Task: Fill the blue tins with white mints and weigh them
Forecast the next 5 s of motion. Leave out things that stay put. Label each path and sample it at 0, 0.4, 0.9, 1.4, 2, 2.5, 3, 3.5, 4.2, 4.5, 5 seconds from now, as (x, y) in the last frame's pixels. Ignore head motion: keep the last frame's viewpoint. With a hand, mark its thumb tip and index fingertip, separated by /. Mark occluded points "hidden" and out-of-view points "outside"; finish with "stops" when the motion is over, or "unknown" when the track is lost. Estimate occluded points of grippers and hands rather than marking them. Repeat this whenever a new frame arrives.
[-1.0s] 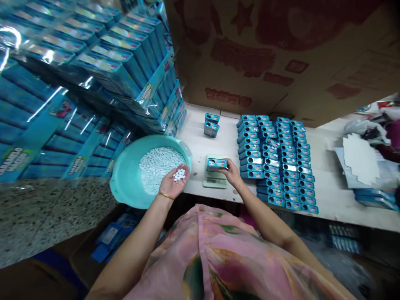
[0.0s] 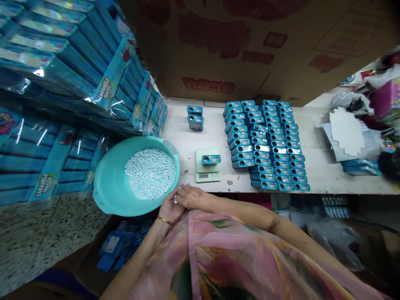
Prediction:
blue tin: (211, 160) (211, 160) (211, 160) (211, 160) (211, 160) (202, 140) (195, 127) stops
blue tin: (246, 163) (246, 163) (246, 163) (246, 163) (246, 163) (246, 163) (246, 163) (221, 165) (209, 162) stops
handful of white mints: (181, 188) (182, 189) (180, 186) (182, 200) (184, 198) (166, 197) (167, 195) (175, 194) (177, 207) (179, 208) (190, 181)
right hand: (180, 198)/(180, 198) (190, 185)/(185, 184) (212, 160)/(207, 158) (188, 199)/(186, 198) (195, 190)/(191, 184) (205, 142)/(203, 134) (234, 149)/(231, 145) (228, 168)/(223, 168) (183, 204)/(181, 203) (183, 206)/(183, 203) (203, 171)/(196, 171)

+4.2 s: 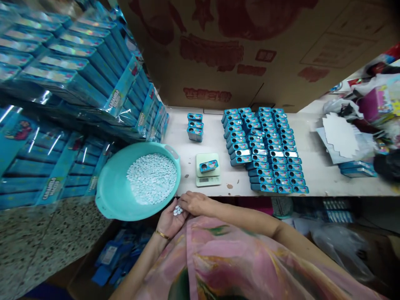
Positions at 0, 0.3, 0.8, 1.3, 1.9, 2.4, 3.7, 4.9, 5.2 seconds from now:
handful of white mints: (178, 211) (180, 212) (191, 184) (188, 190) (187, 205) (192, 184) (187, 194) hidden hidden
left hand: (179, 199)/(182, 195) (183, 200)/(188, 196) (192, 176)/(196, 170) (187, 182)/(192, 177) (189, 193)/(192, 194) (193, 177)/(198, 174) (189, 181)/(196, 179) (186, 191)/(192, 188) (191, 188)/(191, 183)
right hand: (184, 207)/(182, 206) (184, 209)/(184, 207) (203, 174)/(197, 174) (196, 186)/(191, 181) (191, 204)/(186, 201) (206, 176)/(200, 173) (202, 176)/(198, 176) (186, 204)/(183, 203) (212, 197)/(208, 197)

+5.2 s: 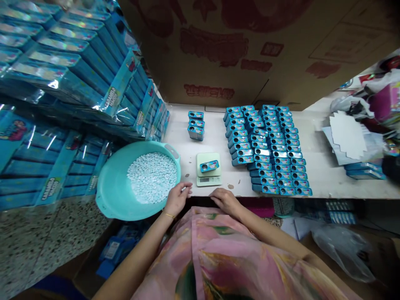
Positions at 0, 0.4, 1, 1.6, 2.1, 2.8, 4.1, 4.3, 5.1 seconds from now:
blue tin: (209, 166) (209, 166) (209, 166) (209, 166) (209, 166) (209, 166) (193, 138) (193, 136) (195, 127)
handful of white mints: hidden hidden hidden (173, 177) (194, 180) (190, 171) (151, 192) (148, 196) (155, 194)
left hand: (191, 189)/(191, 184) (207, 169)/(211, 163) (171, 185)/(168, 182) (168, 174)/(170, 171) (192, 175)/(195, 169) (188, 167)/(188, 163) (151, 188)/(150, 183) (149, 192)/(147, 187) (156, 190)/(157, 185)
right hand: (212, 198)/(208, 198) (224, 198)/(220, 197) (229, 193)/(225, 192) (209, 181)/(205, 180) (198, 181)/(193, 179) (214, 166)/(210, 164) (197, 143)/(194, 135) (196, 142)/(190, 123) (223, 139)/(223, 130)

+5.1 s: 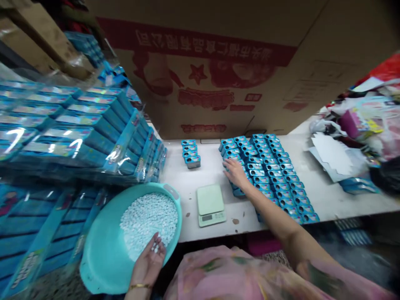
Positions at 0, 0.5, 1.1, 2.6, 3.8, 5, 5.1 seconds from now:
blue tin: (239, 191) (242, 195) (242, 199) (196, 168) stops
blue tin: (245, 183) (245, 183) (245, 183) (245, 183) (245, 183) (237, 189) (228, 195)
handful of white mints: (156, 247) (169, 245) (162, 256) hidden hidden hidden hidden
handful of white mints: hidden hidden hidden hidden (144, 239) (151, 246) (149, 248)
left hand: (157, 241)/(158, 235) (168, 237)/(169, 232) (162, 246)/(162, 242) (189, 213)/(197, 211) (143, 232)/(146, 231) (151, 238)/(151, 233) (149, 239)/(149, 238)
right hand: (223, 172)/(222, 163) (247, 196)/(242, 190) (249, 199)/(244, 200) (204, 218)/(198, 217) (224, 207)/(220, 196) (240, 190)/(238, 190) (233, 195)/(229, 195)

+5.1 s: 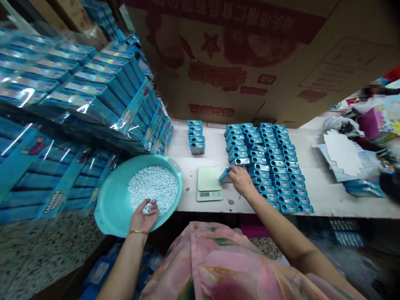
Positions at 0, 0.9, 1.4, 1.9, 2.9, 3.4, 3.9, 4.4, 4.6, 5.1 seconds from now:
blue tin: (225, 175) (211, 180) (211, 180) (211, 180) (208, 180) (194, 188) (211, 177) stops
handful of white mints: (149, 208) (148, 213) (151, 210) (175, 214) (176, 208) (182, 192) (182, 193) (175, 210) (181, 221) (181, 228)
left hand: (149, 202)/(149, 200) (149, 205)/(150, 201) (150, 202)/(151, 198) (179, 203)/(185, 196) (174, 199)/(177, 197) (181, 185)/(183, 183) (181, 187)/(182, 184) (176, 204)/(178, 199) (184, 210)/(185, 207) (185, 217)/(186, 215)
right hand: (230, 176)/(226, 175) (194, 222)/(193, 222) (221, 184)/(223, 175) (182, 213)/(178, 209) (212, 183)/(212, 176) (202, 192)/(199, 180) (215, 181)/(214, 174) (213, 198)/(211, 188) (189, 221)/(185, 218) (190, 225)/(187, 225)

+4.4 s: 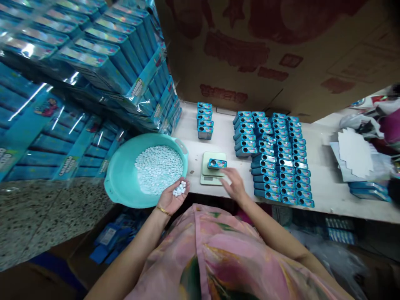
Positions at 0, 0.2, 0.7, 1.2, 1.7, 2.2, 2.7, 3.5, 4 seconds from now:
blue tin: (217, 164) (217, 164) (217, 164) (217, 164) (217, 164) (217, 164) (217, 164) (203, 138) (206, 139)
handful of white mints: (180, 188) (185, 199) (185, 205) (193, 193) (189, 198) (188, 199) (189, 198) (182, 194) hidden
left hand: (182, 183)/(183, 178) (188, 190)/(190, 187) (189, 196)/(190, 194) (194, 186)/(197, 184) (193, 190)/(195, 188) (192, 192)/(194, 190) (192, 191)/(195, 189) (185, 184)/(187, 184) (211, 178)/(213, 174)
right hand: (218, 181)/(217, 172) (193, 200)/(189, 196) (194, 203)/(191, 203) (205, 184)/(202, 184) (197, 195)/(195, 197) (193, 211)/(191, 212) (208, 173)/(205, 173) (208, 140)/(205, 134) (229, 184)/(227, 177)

